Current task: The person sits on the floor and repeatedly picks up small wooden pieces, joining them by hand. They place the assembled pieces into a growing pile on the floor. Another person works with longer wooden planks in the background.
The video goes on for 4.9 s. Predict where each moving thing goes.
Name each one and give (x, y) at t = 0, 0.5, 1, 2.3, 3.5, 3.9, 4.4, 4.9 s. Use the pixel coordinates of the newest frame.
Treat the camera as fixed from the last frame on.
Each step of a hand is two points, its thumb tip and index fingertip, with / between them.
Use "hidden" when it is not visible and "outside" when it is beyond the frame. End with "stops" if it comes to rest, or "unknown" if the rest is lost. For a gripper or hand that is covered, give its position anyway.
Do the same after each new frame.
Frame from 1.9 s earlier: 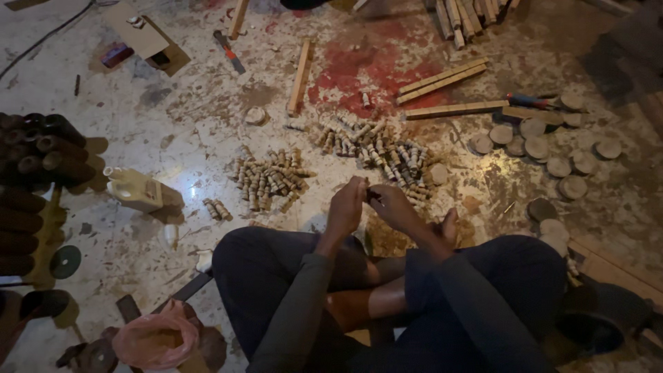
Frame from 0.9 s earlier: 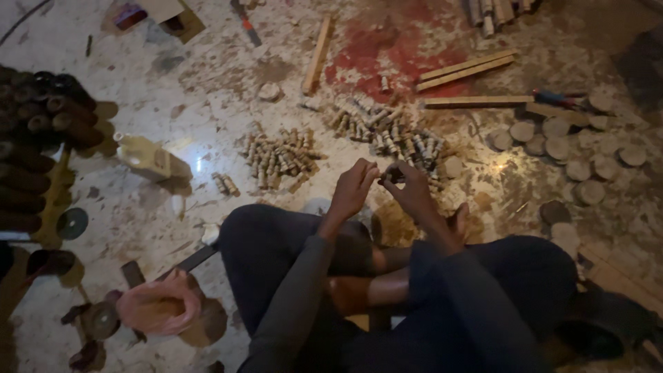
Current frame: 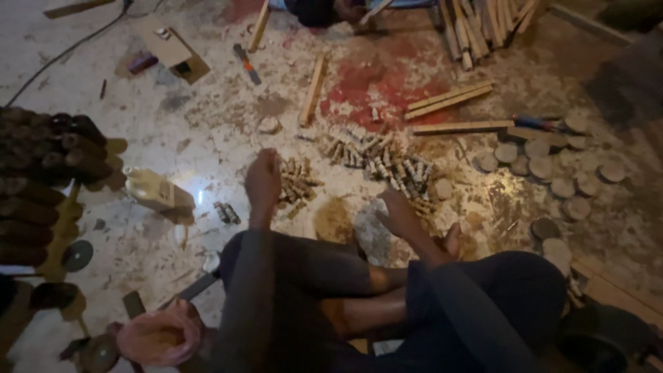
left hand: (279, 152)/(275, 147) (325, 170)/(340, 165) (374, 199)/(373, 190) (374, 212)/(376, 206) (368, 203)/(369, 199) (367, 203)/(368, 195) (369, 201)/(371, 195) (366, 197)/(370, 194)
right hand: (370, 210)/(372, 189) (389, 175)/(389, 169) (384, 214)/(385, 197) (375, 221)/(372, 222) (376, 219)/(377, 209) (376, 214)/(371, 209) stops

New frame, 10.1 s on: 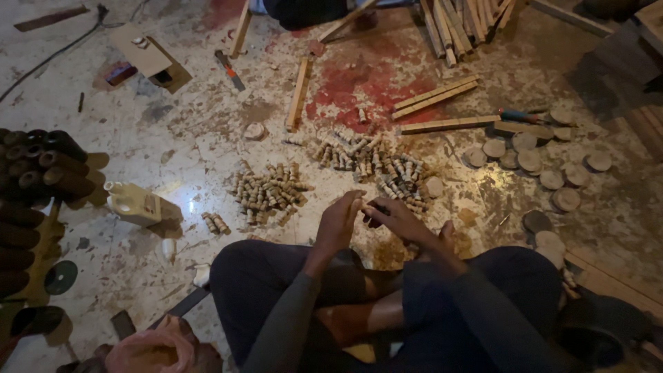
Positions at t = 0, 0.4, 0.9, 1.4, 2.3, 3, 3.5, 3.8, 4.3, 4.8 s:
small turned wooden piece: (364, 205) (363, 203) (337, 193) (362, 201) (363, 206) (366, 209) (364, 207) (372, 202) (374, 199) (378, 197)
left hand: (358, 202)/(361, 194) (354, 197)/(360, 193) (329, 184)/(345, 184) (347, 192)/(359, 188) (352, 198)/(357, 193) (350, 196)/(360, 205) (351, 196)/(359, 207) (356, 201)/(359, 199) (354, 200)/(361, 200) (329, 188)/(346, 186)
right hand: (367, 210)/(365, 210) (368, 212)/(368, 207) (373, 204)/(375, 194) (368, 207)/(370, 199) (364, 210)/(364, 219) (365, 215)/(368, 207) (367, 214)/(369, 204) (372, 203)/(369, 202) (374, 201)/(369, 200) (372, 201)/(372, 192)

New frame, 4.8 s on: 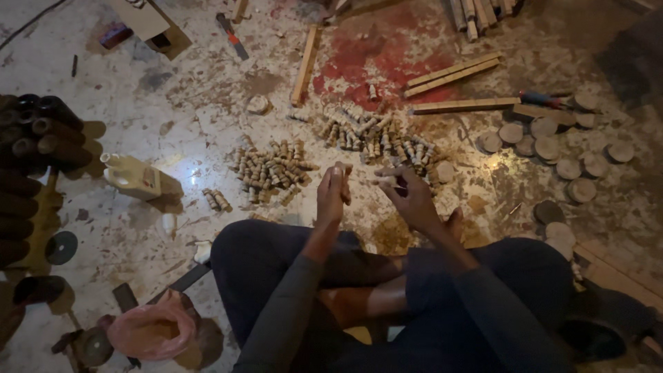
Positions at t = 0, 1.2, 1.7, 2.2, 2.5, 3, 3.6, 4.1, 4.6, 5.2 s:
small turned wooden piece: (385, 180) (376, 193) (371, 190) (370, 193) (369, 195) (369, 195) (374, 194) (370, 195) stops
left hand: (335, 168)/(352, 167) (372, 187)/(374, 182) (366, 183)/(370, 179) (368, 184)/(370, 180) (364, 185)/(368, 182) (363, 183)/(368, 183) (368, 185)/(372, 183) (364, 184)/(371, 184) stops
right hand: (379, 184)/(380, 174) (376, 201)/(376, 196) (374, 199)/(372, 196) (371, 202)/(374, 199) (371, 201)/(367, 203) (373, 198)/(366, 203) (374, 200)/(372, 197) (373, 200)/(372, 200) (370, 202)/(365, 203) (373, 205)/(374, 202)

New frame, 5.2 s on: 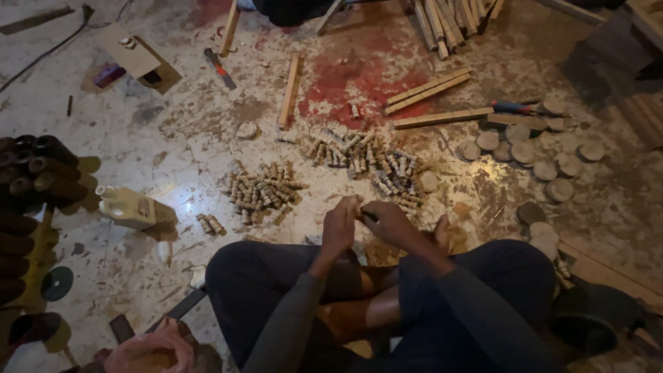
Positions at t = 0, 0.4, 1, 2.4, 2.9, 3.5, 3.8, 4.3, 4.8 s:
small turned wooden piece: (356, 209) (380, 185) (384, 184) (360, 203) (361, 206) (358, 205) (362, 207) (393, 168) (442, 84)
left hand: (353, 203)/(359, 203) (334, 184)/(344, 179) (334, 177)/(339, 163) (353, 197)/(358, 192) (355, 200)/(356, 194) (353, 198)/(356, 194) (357, 200)/(359, 197) (329, 168)/(330, 153) (327, 104)/(332, 67)
right hand: (364, 218)/(365, 216) (372, 185)/(374, 184) (385, 180)/(382, 171) (360, 208)/(356, 209) (361, 214)/(359, 213) (360, 214)/(363, 210) (361, 216)/(360, 212) (404, 163)/(395, 169) (430, 95)/(417, 84)

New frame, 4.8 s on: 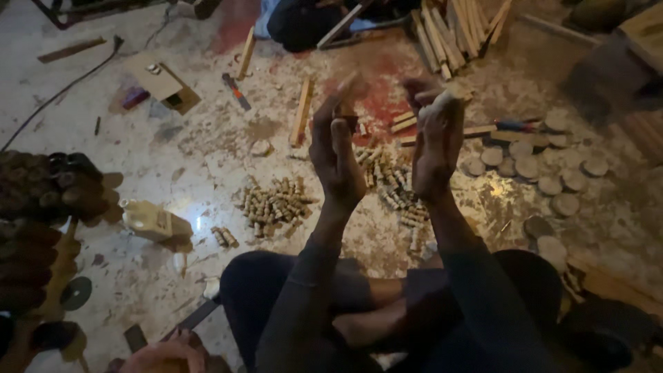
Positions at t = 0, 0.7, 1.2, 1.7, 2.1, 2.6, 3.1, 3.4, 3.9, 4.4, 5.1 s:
small turned wooden piece: (443, 102) (455, 113) (373, 200) (371, 213) (367, 217) stops
left hand: (337, 120)/(342, 87) (336, 134)/(346, 100) (364, 201)/(366, 190) (368, 209)/(368, 204) (364, 210)/(366, 205) (364, 212)/(366, 203) (366, 216)/(363, 202) (365, 216)/(367, 207) stops
right hand: (433, 111)/(420, 101) (441, 136)/(447, 105) (373, 215)/(371, 210) (372, 223)/(368, 219) (369, 226)/(365, 225) (369, 227)/(369, 223) (374, 223)/(374, 220) (374, 226)/(372, 220) (372, 228)/(369, 226) (371, 230)/(370, 229) (373, 226)/(373, 220)

